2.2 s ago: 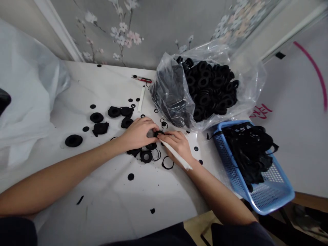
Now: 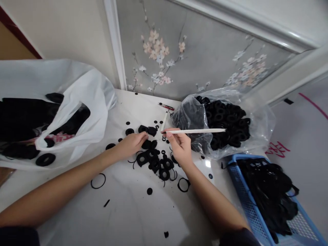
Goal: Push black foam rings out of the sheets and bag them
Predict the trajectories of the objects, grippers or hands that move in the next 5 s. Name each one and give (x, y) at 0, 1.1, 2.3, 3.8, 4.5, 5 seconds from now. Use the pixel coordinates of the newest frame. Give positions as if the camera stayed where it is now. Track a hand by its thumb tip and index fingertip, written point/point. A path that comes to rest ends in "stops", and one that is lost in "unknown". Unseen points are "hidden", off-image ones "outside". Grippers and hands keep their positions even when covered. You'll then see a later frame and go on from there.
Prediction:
long white stick: (195, 131) (162, 128) (173, 130) (175, 123) (167, 123) (165, 122)
left hand: (148, 136)/(148, 141) (141, 144)/(143, 133) (150, 146)/(150, 139) (144, 133)/(149, 130) (145, 133)/(147, 128) (143, 134)/(146, 128)
right hand: (168, 133)/(164, 132) (145, 139)/(142, 139) (155, 140)/(152, 140) (157, 125)/(154, 125) (149, 127)/(145, 128) (147, 129)/(144, 130)

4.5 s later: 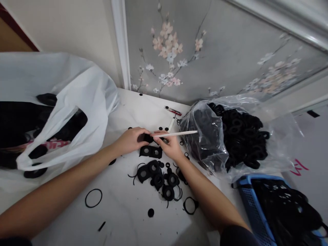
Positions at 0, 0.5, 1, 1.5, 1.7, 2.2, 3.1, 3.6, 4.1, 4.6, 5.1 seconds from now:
long white stick: (175, 134) (172, 133) (172, 133) (165, 150) (162, 154) (182, 132) (182, 132) (184, 136) (187, 135) (178, 135) (183, 146)
black foam ring: (147, 138) (146, 139) (146, 139) (145, 139) (145, 139) (154, 141) (157, 141) (159, 140) (161, 140) (157, 138) (159, 141)
left hand: (149, 142)/(151, 136) (146, 143)/(150, 136) (147, 143)/(150, 136) (148, 143)/(151, 133) (148, 144)/(152, 131) (144, 140)/(155, 140) (146, 143)/(156, 143) (156, 140)/(160, 138) (157, 137)/(156, 139) (154, 127)/(153, 127) (143, 116)/(141, 116)
right hand: (154, 137)/(150, 137) (152, 139)/(149, 140) (152, 140)/(149, 140) (152, 143)/(147, 143) (153, 144)/(146, 142) (162, 136)/(159, 134) (162, 137)/(158, 138) (166, 133)/(163, 131) (167, 130)/(162, 128) (161, 133)/(156, 132) (166, 133)/(160, 129)

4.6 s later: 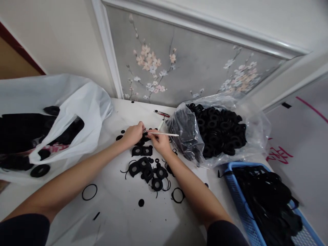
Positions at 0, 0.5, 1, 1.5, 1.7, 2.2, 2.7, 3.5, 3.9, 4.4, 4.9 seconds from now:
long white stick: (164, 134) (167, 142) (153, 138) (159, 144) (154, 149) (146, 150) (146, 153) (166, 146) (161, 149) (163, 144) (167, 149)
black foam ring: (119, 138) (119, 138) (119, 140) (126, 157) (123, 160) (125, 158) (125, 158) (127, 159) (127, 159) hidden hidden
black foam ring: hidden (113, 148) (113, 148) (113, 148) (113, 148) (113, 148) (113, 148) (114, 151) (122, 151) (126, 158) (123, 158)
left hand: (144, 129)/(144, 129) (132, 120)/(131, 120) (124, 143)/(120, 137) (123, 158)/(128, 159) (126, 166)/(127, 159) (128, 164)/(128, 154) (129, 164)/(128, 156) (122, 154)/(125, 139) (125, 153)/(127, 146) (130, 162)/(129, 157) (124, 158)/(131, 156)
right hand: (148, 133)/(145, 133) (150, 131)/(146, 129) (132, 142)/(129, 141) (137, 145)/(135, 144) (134, 150)/(131, 149) (129, 160)/(124, 161) (128, 161)/(124, 164) (145, 140)/(143, 138) (139, 146)/(136, 144) (141, 145)/(138, 144) (144, 146)/(141, 144)

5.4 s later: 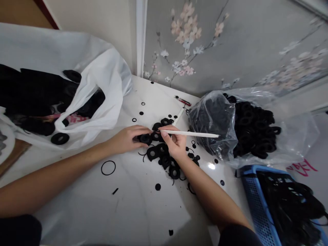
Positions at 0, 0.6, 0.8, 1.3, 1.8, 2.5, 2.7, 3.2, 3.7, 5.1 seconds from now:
long white stick: (190, 133) (173, 131) (175, 131) (174, 131) (165, 147) (188, 137) (187, 146) (156, 155) (149, 156) (161, 149)
left hand: (148, 145)/(154, 134) (149, 149)/(151, 137) (150, 148)/(151, 137) (150, 147)/(151, 137) (149, 147)/(150, 137) (148, 141)/(148, 145) (148, 141)/(148, 144) (139, 138)/(138, 137) (136, 136)/(142, 134) (125, 149)/(130, 147)
right hand: (163, 132)/(159, 130) (152, 140)/(150, 142) (152, 139)/(150, 142) (152, 140)/(149, 142) (149, 146)/(145, 147) (159, 136)/(156, 135) (160, 134)/(156, 132) (143, 144)/(143, 135) (141, 144)/(143, 133) (154, 130)/(157, 125)

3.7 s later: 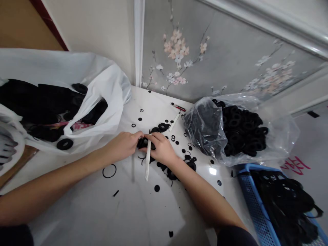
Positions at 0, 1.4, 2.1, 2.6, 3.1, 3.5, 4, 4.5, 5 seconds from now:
long white stick: (148, 159) (159, 151) (188, 151) (184, 153) (181, 173) (214, 163) (219, 160) (222, 166) (212, 166)
black foam ring: hidden (129, 148) (154, 153) (153, 154) (153, 154) (152, 158) (139, 149) (145, 147) (150, 146)
black foam ring: hidden hidden hidden hidden hidden hidden (153, 154) (167, 161) (169, 163)
left hand: (136, 140)/(141, 139) (126, 153)/(131, 150) (153, 160)/(155, 149) (153, 160)/(154, 150) (154, 160)/(154, 151) (149, 162)/(156, 156) (136, 156)/(145, 150) (169, 168)/(171, 160) (177, 174)/(171, 160)
right hand: (140, 148)/(142, 137) (152, 133)/(155, 129) (162, 153)/(158, 152) (158, 155)/(155, 155) (158, 161)/(152, 158) (183, 144)/(179, 139) (186, 152)/(187, 150) (189, 159)/(192, 159) (183, 163)/(186, 167)

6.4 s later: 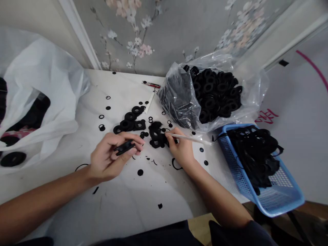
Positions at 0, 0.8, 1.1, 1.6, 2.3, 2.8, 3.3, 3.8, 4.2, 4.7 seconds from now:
long white stick: (190, 138) (187, 166) (190, 159) (187, 166) (191, 164) (208, 153) (201, 151) (202, 167) (206, 159) (210, 162)
black foam ring: (125, 147) (151, 142) (155, 141) (150, 149) (150, 164) stops
black foam ring: hidden hidden hidden (153, 138) (157, 141) (154, 146) (154, 148) (154, 148) (153, 150) (150, 147)
left hand: (138, 148)/(132, 150) (152, 149)/(153, 144) (147, 144)/(144, 135) (146, 151)/(147, 156) (158, 148)/(155, 138) (155, 152)/(154, 140) (154, 154)/(156, 145) (155, 151)/(153, 140) (148, 151)/(154, 152) (157, 156)/(144, 152)
right hand: (168, 134)/(166, 139) (154, 149)/(154, 140) (156, 147)/(158, 137) (151, 157)/(153, 148) (166, 143)/(164, 141) (170, 141)/(171, 142) (164, 146)/(163, 145) (165, 146)/(161, 146) (174, 136)/(170, 137) (170, 142)/(164, 137)

